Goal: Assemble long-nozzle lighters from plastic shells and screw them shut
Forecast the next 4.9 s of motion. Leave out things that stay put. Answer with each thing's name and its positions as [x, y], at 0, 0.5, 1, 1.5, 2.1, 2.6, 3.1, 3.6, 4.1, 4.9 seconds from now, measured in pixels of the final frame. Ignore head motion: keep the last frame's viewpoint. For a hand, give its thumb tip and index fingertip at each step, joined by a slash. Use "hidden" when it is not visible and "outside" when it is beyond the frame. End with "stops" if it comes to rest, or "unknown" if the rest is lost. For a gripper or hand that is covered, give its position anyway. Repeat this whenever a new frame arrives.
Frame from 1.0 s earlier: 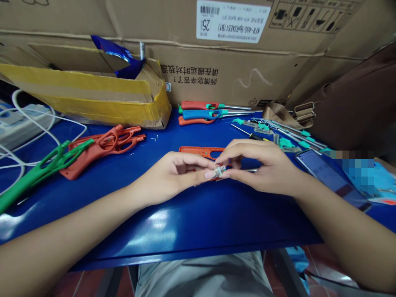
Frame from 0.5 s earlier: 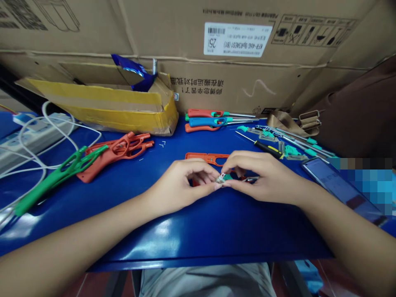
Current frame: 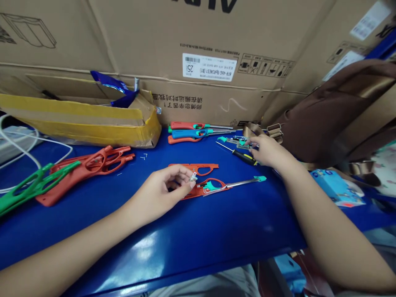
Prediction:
clear lighter fuel tank with white valve: [192, 177] [193, 176] [192, 174] [194, 173] [228, 162] hidden hidden hidden [225, 166] [225, 166]
clear lighter fuel tank with white valve: hidden [247, 136] [212, 165] [203, 177] [195, 181] [197, 184] [199, 186] [195, 189] [195, 193] [194, 196]
left hand: [198, 183]/[194, 181] [199, 181]/[195, 180] [202, 180]/[198, 175] [200, 182]/[198, 173] [203, 191]/[197, 181] [203, 198]/[200, 185] [205, 200]/[200, 188] [203, 192]/[205, 186] [204, 191]/[208, 188] [205, 192]/[210, 190]
right hand: [250, 149]/[244, 146] [244, 141]/[248, 138] [212, 157]/[216, 157] [206, 173]/[211, 170] [228, 163]/[228, 160] [201, 189]/[202, 185] [199, 186]/[203, 184] [206, 183]/[203, 178] [210, 185]/[200, 181] [211, 187]/[196, 185]

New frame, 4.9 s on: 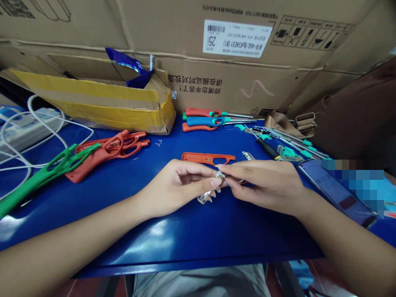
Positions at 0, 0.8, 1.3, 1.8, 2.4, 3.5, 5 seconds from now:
left hand: [225, 184]/[230, 183] [228, 177]/[228, 184] [224, 184]/[229, 185] [222, 185]/[228, 185] [219, 189]/[226, 188] [220, 188]/[226, 188] [221, 189]/[223, 195]
right hand: [230, 179]/[214, 176] [229, 181]/[213, 176] [232, 182]/[214, 178] [230, 184]/[216, 178] [225, 183]/[220, 193] [227, 182]/[213, 186] [223, 182]/[212, 191]

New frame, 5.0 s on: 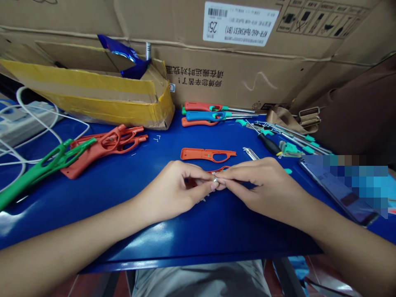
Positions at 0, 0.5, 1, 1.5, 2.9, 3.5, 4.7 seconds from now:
clear lighter fuel tank with white valve: [212, 184] [215, 179] [217, 175] [212, 188] [214, 181] [216, 181] [215, 184]
left hand: [221, 186]/[224, 192] [218, 183]/[219, 191] [221, 180]/[228, 177] [223, 181]/[231, 174] [226, 173]/[224, 155] [227, 179]/[225, 157] [228, 181]/[221, 158]
right hand: [224, 179]/[212, 188] [223, 180]/[215, 184] [232, 172]/[217, 176] [243, 171]/[222, 177] [222, 180]/[228, 167] [223, 180]/[227, 170] [230, 187]/[226, 173]

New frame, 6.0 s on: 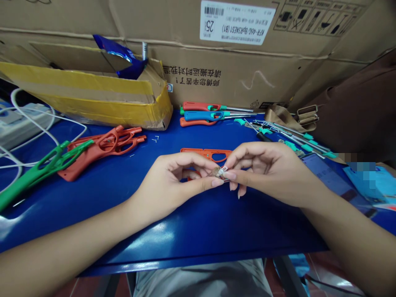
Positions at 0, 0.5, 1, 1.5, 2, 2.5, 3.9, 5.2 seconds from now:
clear lighter fuel tank with white valve: [218, 174] [218, 173] [219, 172] [221, 172] [213, 173] [213, 175] [201, 177] [206, 177]
left hand: [224, 183]/[220, 172] [223, 183]/[218, 173] [223, 183]/[220, 171] [223, 173]/[225, 169] [215, 162]/[217, 188] [215, 169]/[205, 191] [207, 167]/[206, 187] [211, 182]/[211, 177]
right hand: [223, 179]/[225, 171] [221, 183]/[221, 168] [222, 181]/[222, 168] [225, 166]/[228, 166] [218, 178]/[225, 181] [215, 180]/[222, 189] [222, 174]/[215, 172] [228, 185]/[227, 183]

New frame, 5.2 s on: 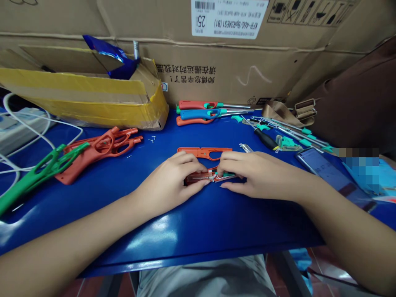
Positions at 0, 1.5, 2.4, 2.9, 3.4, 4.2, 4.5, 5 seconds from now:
left hand: [208, 180]/[208, 176] [209, 175]/[212, 173] [208, 177]/[212, 174] [208, 177]/[213, 175] [207, 172]/[211, 171] stops
right hand: [226, 183]/[224, 180] [226, 174]/[224, 178] [224, 175]/[224, 178] [225, 172]/[224, 179] [220, 170]/[222, 175] [215, 167]/[217, 171] stops

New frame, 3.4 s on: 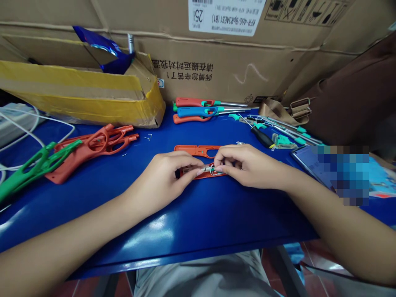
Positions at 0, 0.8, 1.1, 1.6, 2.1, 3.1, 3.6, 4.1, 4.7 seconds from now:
clear lighter fuel tank with white valve: [204, 169] [201, 168] [202, 168] [202, 168] [201, 167] [199, 166] [198, 165] [196, 164] [191, 168]
left hand: [204, 170]/[208, 169] [203, 169]/[209, 167] [204, 168]/[209, 167] [205, 168]/[210, 168] [204, 167]/[208, 166] [205, 167]/[209, 165] [204, 165]/[209, 162] [202, 166]/[207, 163] [194, 171]/[200, 169]
right hand: [218, 168]/[219, 173] [212, 165]/[214, 169] [213, 165]/[213, 170] [212, 165]/[214, 169] [212, 163]/[213, 167] [210, 161]/[211, 167] [212, 163]/[211, 167] [209, 166]/[210, 167] [217, 173]/[205, 166]

